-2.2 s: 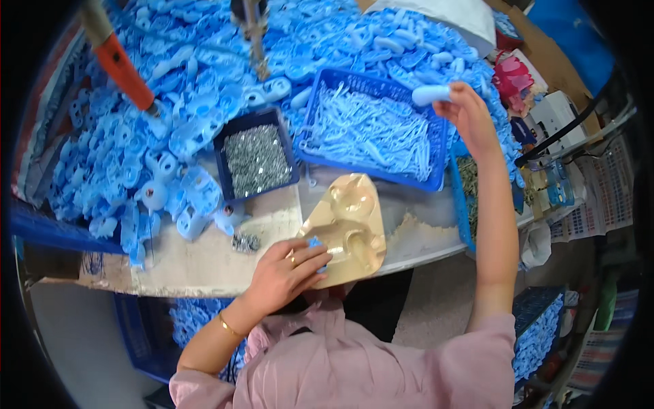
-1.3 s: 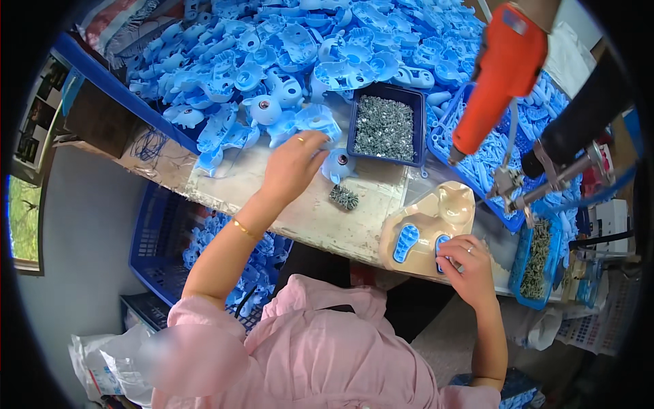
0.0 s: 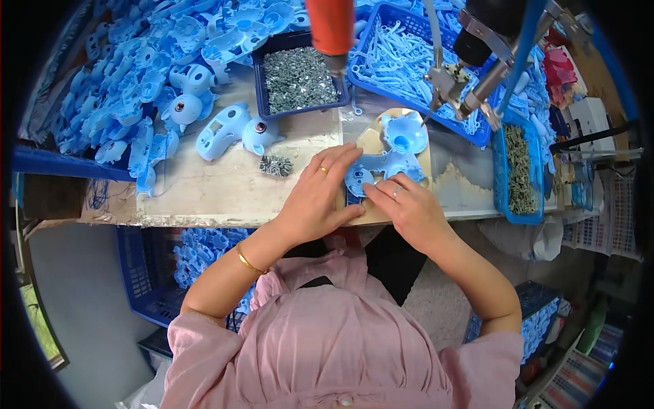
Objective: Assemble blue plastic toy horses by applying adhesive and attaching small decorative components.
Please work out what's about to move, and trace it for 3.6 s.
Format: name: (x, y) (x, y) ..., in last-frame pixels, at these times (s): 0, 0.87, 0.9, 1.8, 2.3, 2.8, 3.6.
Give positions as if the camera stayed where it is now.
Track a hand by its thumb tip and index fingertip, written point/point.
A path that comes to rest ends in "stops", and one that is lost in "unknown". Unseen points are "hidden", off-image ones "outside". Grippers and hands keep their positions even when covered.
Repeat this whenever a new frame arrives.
thin blue link rod: hidden hidden hidden (415, 198) (403, 190) (389, 188) (398, 195)
left hand: (356, 209)/(359, 151) (352, 204)/(357, 156) (352, 204)/(357, 156) (402, 214)/(410, 195) (392, 203)/(396, 197) (386, 197)/(392, 193) (386, 200)/(378, 197)
right hand: (387, 207)/(370, 189) (462, 108)/(458, 99) (461, 109)/(457, 100) (509, 192)/(511, 181) (513, 168)/(513, 172) (515, 161)/(512, 159) (409, 183)/(401, 186)

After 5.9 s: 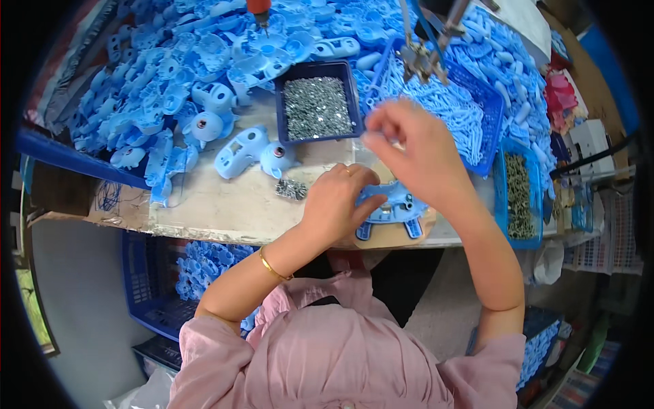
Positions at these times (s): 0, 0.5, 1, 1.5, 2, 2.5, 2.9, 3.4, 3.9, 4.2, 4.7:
orange electric screwdriver: (260, 8) (291, 14) (373, 33) (450, 71) (454, 86) (434, 114) (442, 114) (436, 119) (363, 57) (259, 18) (259, 18)
black auto-feed screwdriver: (434, 26) (434, 26) (434, 26) (434, 26) (434, 26) (434, 26) (434, 26) (434, 26) (434, 26) (413, 32) (512, 112)
left hand: (378, 199)/(371, 188) (306, 126)/(301, 128) (315, 124)/(303, 123) (371, 187)/(368, 175) (379, 202)/(380, 188) (381, 224)/(377, 176) (379, 223)/(375, 177) (379, 224)/(373, 177) (365, 200)/(350, 177) (375, 219)/(377, 205) (397, 228)/(403, 211)
right hand: (370, 142)/(373, 125) outside (323, 60)/(334, 33) (376, 118)/(366, 78) (390, 131)/(377, 94) (377, 140)/(376, 125) (378, 141)/(378, 128) (378, 147)/(379, 147) (357, 102)/(356, 53) unknown

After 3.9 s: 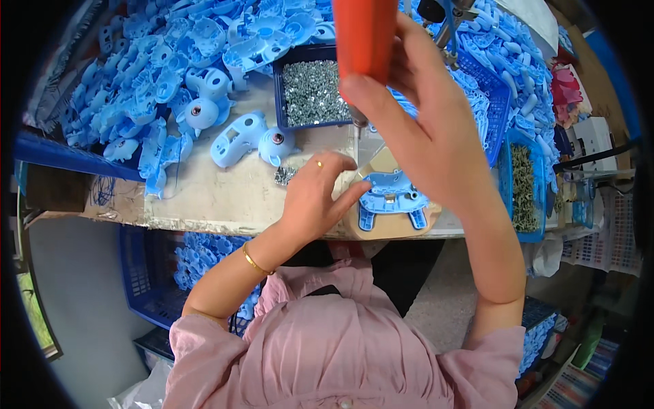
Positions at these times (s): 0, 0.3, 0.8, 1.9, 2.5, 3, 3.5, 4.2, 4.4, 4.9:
blue horse body shell: (393, 194) (393, 194) (393, 194) (355, 246) hidden hidden hidden hidden hidden hidden
blue horse body shell: (250, 140) (250, 140) (250, 140) (250, 140) (250, 140) (250, 140) (250, 140) (250, 140) (250, 140) (234, 151)
blue horse leg piece: (418, 219) (418, 219) (418, 219) (319, 294) hidden hidden hidden hidden hidden hidden
blue horse leg piece: hidden hidden hidden hidden (509, 114) (444, 196) (417, 200) (418, 219) stops
orange electric screwdriver: (365, 41) (254, 1) stops
black auto-feed screwdriver: (441, 12) (424, 16) (523, 106) (464, 34) stops
left hand: (365, 190)/(350, 166) (376, 209)/(379, 195) (398, 218)/(404, 201) (301, 271)/(308, 255) (241, 275)/(237, 240) (427, 229)/(455, 207) (412, 235)/(425, 217) (321, 223)/(324, 209) (250, 169)/(239, 138) (225, 187)/(225, 163)

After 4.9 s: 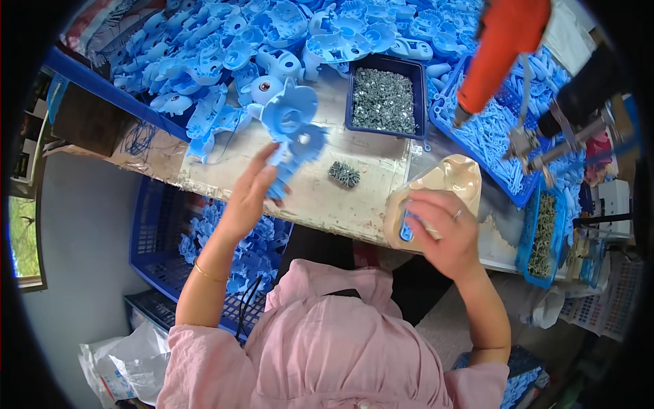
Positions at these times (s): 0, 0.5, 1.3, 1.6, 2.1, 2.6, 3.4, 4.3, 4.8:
blue horse body shell: (293, 136) (463, 197) (440, 199) stops
thin blue link rod: hidden hidden hidden hidden (502, 156) (452, 210) (451, 222) (454, 256) (434, 212)
left hand: (278, 168)/(280, 145) (409, 211)/(416, 175) (395, 233)/(413, 183) (399, 233)/(416, 184) (408, 225)/(423, 182) (453, 207)/(455, 210) (449, 226)/(450, 225) (450, 255)/(442, 253) (418, 219)/(430, 185)
right hand: (411, 219)/(410, 210) (449, 236)/(441, 217) (471, 206)/(469, 194) (500, 152)/(505, 149) (501, 148)/(497, 149) (483, 240)/(479, 234) (543, 246)/(544, 236) (470, 255)/(474, 240) (454, 217)/(462, 203)

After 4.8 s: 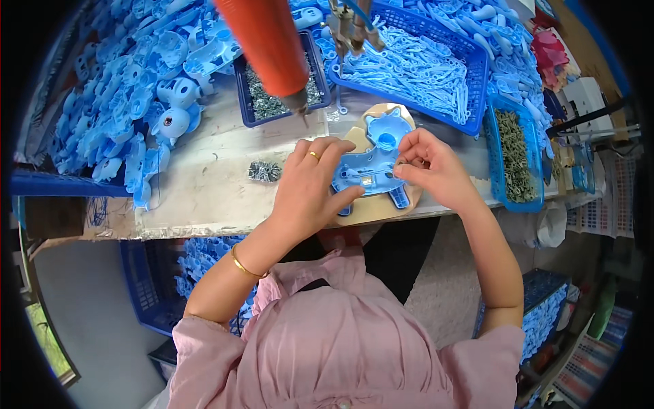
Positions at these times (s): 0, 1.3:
left hand: (354, 188)/(351, 149) (356, 171)/(354, 153)
right hand: (397, 171)/(401, 153) (197, 116)/outside

